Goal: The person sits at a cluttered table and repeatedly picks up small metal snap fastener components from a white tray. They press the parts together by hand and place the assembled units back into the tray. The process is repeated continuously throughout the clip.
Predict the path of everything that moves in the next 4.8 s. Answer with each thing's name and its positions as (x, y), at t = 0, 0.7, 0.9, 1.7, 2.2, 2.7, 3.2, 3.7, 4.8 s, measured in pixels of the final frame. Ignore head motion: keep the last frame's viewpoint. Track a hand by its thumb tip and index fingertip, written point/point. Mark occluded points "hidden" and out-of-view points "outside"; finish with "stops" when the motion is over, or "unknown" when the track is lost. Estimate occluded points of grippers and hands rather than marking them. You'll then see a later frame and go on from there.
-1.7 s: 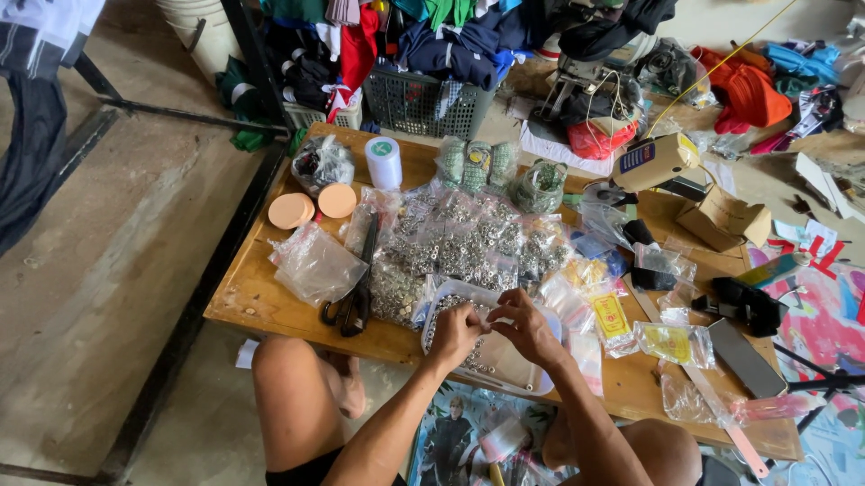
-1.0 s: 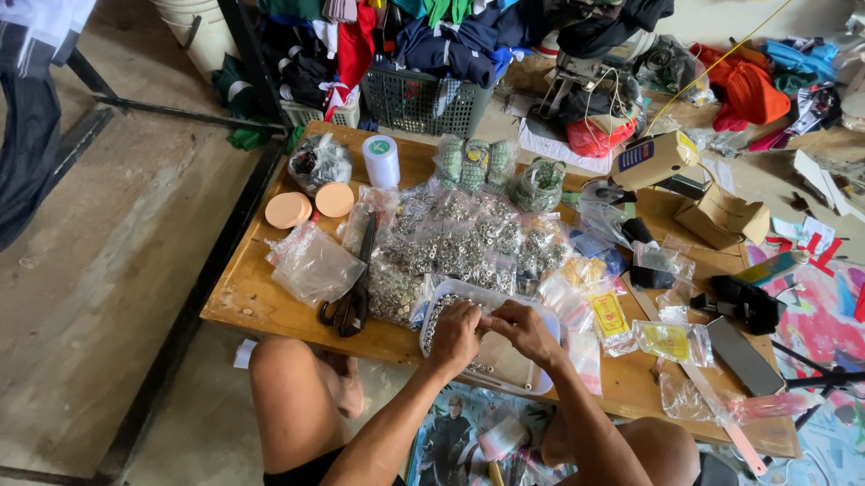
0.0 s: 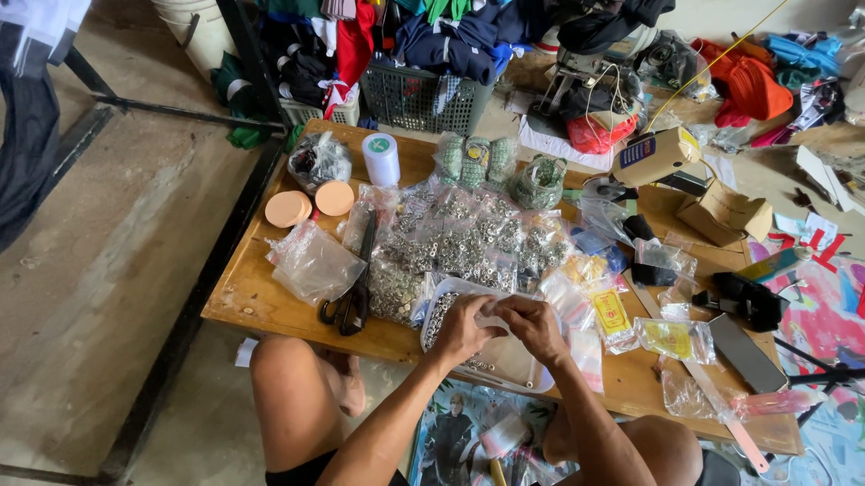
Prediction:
small clear zip bag: (488, 316) (480, 317) (478, 314) (453, 309) (473, 319) (484, 321) (486, 321) (467, 315) (478, 320)
left hand: (507, 336)/(497, 304) (507, 323)/(501, 313) (505, 319)/(497, 309) (472, 313)/(456, 298) (478, 327)/(474, 306) (498, 333)/(494, 309) (503, 337)/(490, 311) (481, 319)/(468, 299) (488, 334)/(482, 310)
right hand: (496, 307)/(489, 311) (490, 312)/(482, 316) (490, 310)/(482, 307) (449, 327)/(455, 300) (493, 317)/(493, 309) (498, 317)/(492, 310) (499, 310)/(494, 304) (451, 360)/(473, 337) (486, 318)/(482, 309)

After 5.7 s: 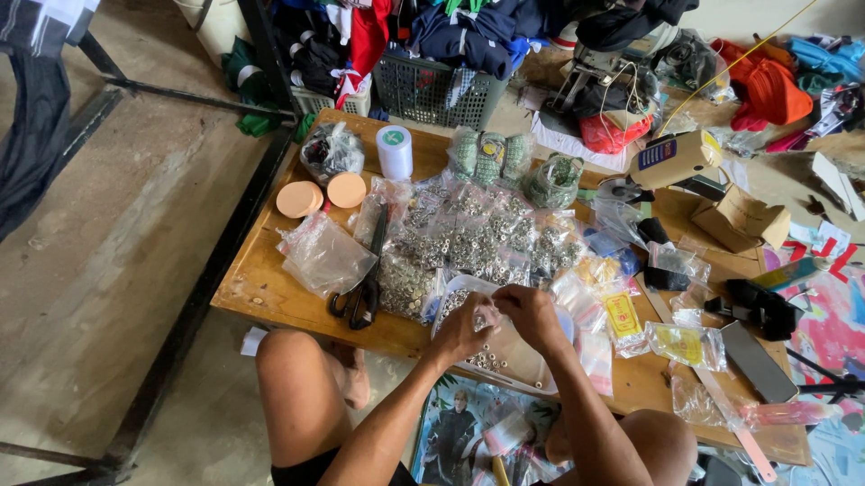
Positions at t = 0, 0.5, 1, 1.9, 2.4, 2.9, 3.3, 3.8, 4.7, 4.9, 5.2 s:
small clear zip bag: (487, 317) (471, 306) (478, 309) (471, 305) (481, 308) (482, 311) (485, 313) (481, 313) (485, 321) stops
left hand: (498, 332)/(492, 308) (486, 308)/(473, 290) (487, 319)/(479, 299) (486, 313)/(473, 295) (491, 317)/(480, 298) (493, 325)/(486, 302) (494, 327)/(487, 305) (503, 320)/(486, 301) (489, 315)/(488, 319) stops
right hand: (495, 304)/(492, 298) (482, 331)/(487, 323) (497, 317)/(496, 311) (458, 336)/(466, 320) (505, 311)/(503, 302) (497, 306)/(492, 297) (499, 299)/(492, 294) (493, 313)/(492, 312) (489, 319)/(491, 310) (494, 316)/(498, 310) (501, 308)/(500, 314)

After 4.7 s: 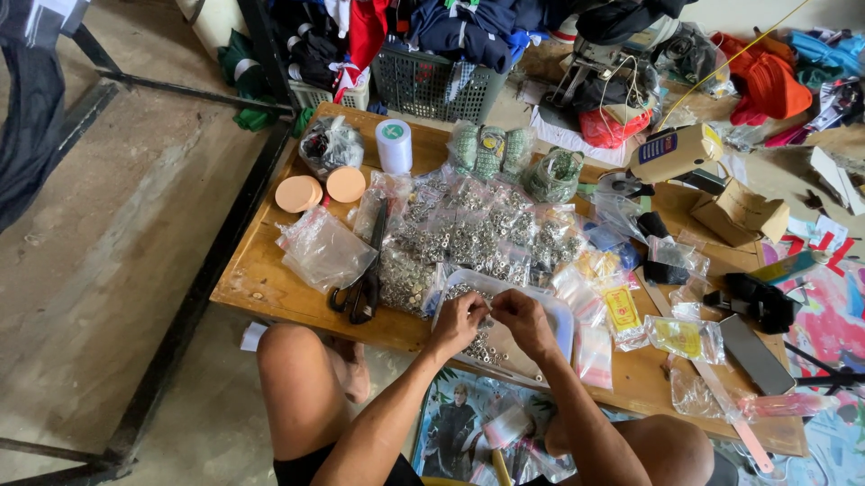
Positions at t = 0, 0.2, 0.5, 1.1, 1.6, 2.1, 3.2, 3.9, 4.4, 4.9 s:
small clear zip bag: (485, 316) (486, 317) (489, 318) (493, 312) (490, 316) (508, 265) hidden hidden hidden hidden
small clear zip bag: hidden hidden hidden hidden hidden hidden (579, 322) (573, 297) (519, 297) (511, 303)
left hand: (489, 310)/(488, 314) (488, 308)/(482, 313) (493, 307)/(487, 315) (487, 307)/(481, 317) (486, 312)/(480, 320) (486, 317)/(482, 319) (509, 319)/(507, 312) (523, 319)/(522, 304) (512, 296)/(518, 299) (519, 301)/(503, 311)
right hand: (489, 314)/(490, 305) (494, 311)/(497, 304) (501, 303)/(500, 309) (491, 316)/(498, 318) (488, 310)/(493, 314) (511, 252)/(511, 253) (576, 314)/(586, 310) (594, 287)/(596, 284) (528, 301)/(530, 299) (513, 314)/(516, 290)

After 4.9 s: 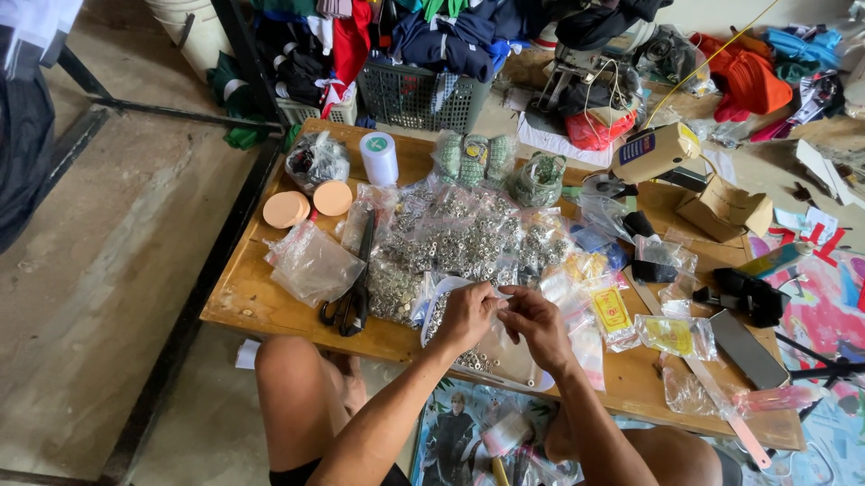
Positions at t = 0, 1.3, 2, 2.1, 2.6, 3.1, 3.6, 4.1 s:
small clear zip bag: (499, 305) (494, 308) (493, 315) (494, 316) (461, 309) (456, 312) (470, 315) (485, 320)
left hand: (507, 302)/(492, 313) (511, 338)/(502, 293) (514, 330)/(503, 304) (515, 333)/(504, 303) (477, 321)/(460, 296) (467, 316)/(462, 292) (484, 325)/(469, 303) (507, 341)/(492, 313)
right hand: (500, 316)/(503, 292) (504, 319)/(502, 319) (499, 305)/(492, 304) (500, 306)/(495, 307) (491, 334)/(490, 328) (436, 345)/(441, 329) (476, 353)/(476, 341) (497, 317)/(493, 302)

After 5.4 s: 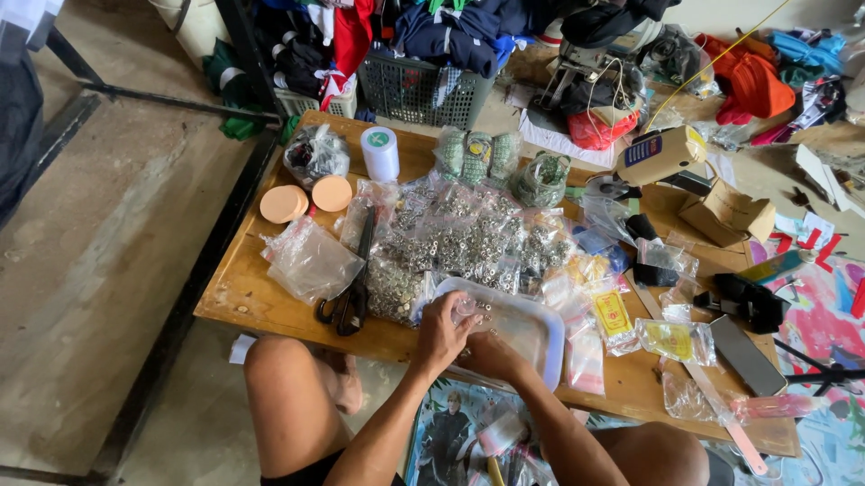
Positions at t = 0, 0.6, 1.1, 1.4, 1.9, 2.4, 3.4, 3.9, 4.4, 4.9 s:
small clear zip bag: (466, 312) (478, 316) (482, 319) (485, 322) (486, 320) (491, 322) (502, 327) (481, 247) (490, 255) hidden
left hand: (480, 319)/(465, 299) (486, 332)/(480, 310) (499, 334)/(490, 310) (497, 335)/(490, 311) (503, 333)/(492, 309) (496, 309)/(498, 314) (510, 328)/(506, 328) (496, 251)/(478, 238) (528, 281)/(519, 248) (492, 300)/(485, 284)
right hand: (454, 363)/(461, 360) (502, 310)/(502, 300) (493, 310)/(490, 301) (499, 312)/(491, 304) (486, 327)/(485, 320) (505, 317)/(504, 308) (519, 299)/(520, 302) (561, 285)/(558, 287) (559, 292)/(555, 294) (565, 322)/(561, 302)

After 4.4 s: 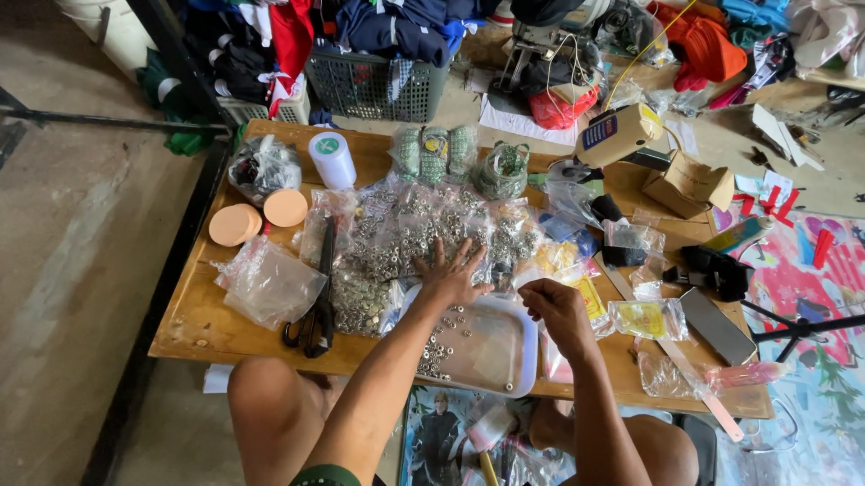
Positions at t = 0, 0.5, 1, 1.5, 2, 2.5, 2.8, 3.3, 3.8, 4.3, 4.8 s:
small clear zip bag: hidden (534, 305) (536, 304) (459, 329) (455, 328) (457, 329) (453, 329) stops
left hand: (494, 284)/(483, 248) (458, 307)/(451, 290) (450, 331)/(445, 322) (471, 348)/(457, 304) (450, 322)/(454, 335) (452, 325)/(458, 326) (455, 330)/(451, 335) (448, 322)/(448, 327) (452, 322)/(452, 327) (456, 325)/(445, 333) (472, 349)/(458, 304)
right hand: (524, 294)/(521, 296) (538, 316)/(533, 296) (543, 315)/(541, 295) (478, 327)/(466, 314) (467, 322)/(463, 307) (466, 320)/(468, 310) (458, 327)/(458, 316) (458, 320)/(463, 305) (458, 319)/(461, 305) (458, 321)/(453, 311) (459, 329)/(454, 328)

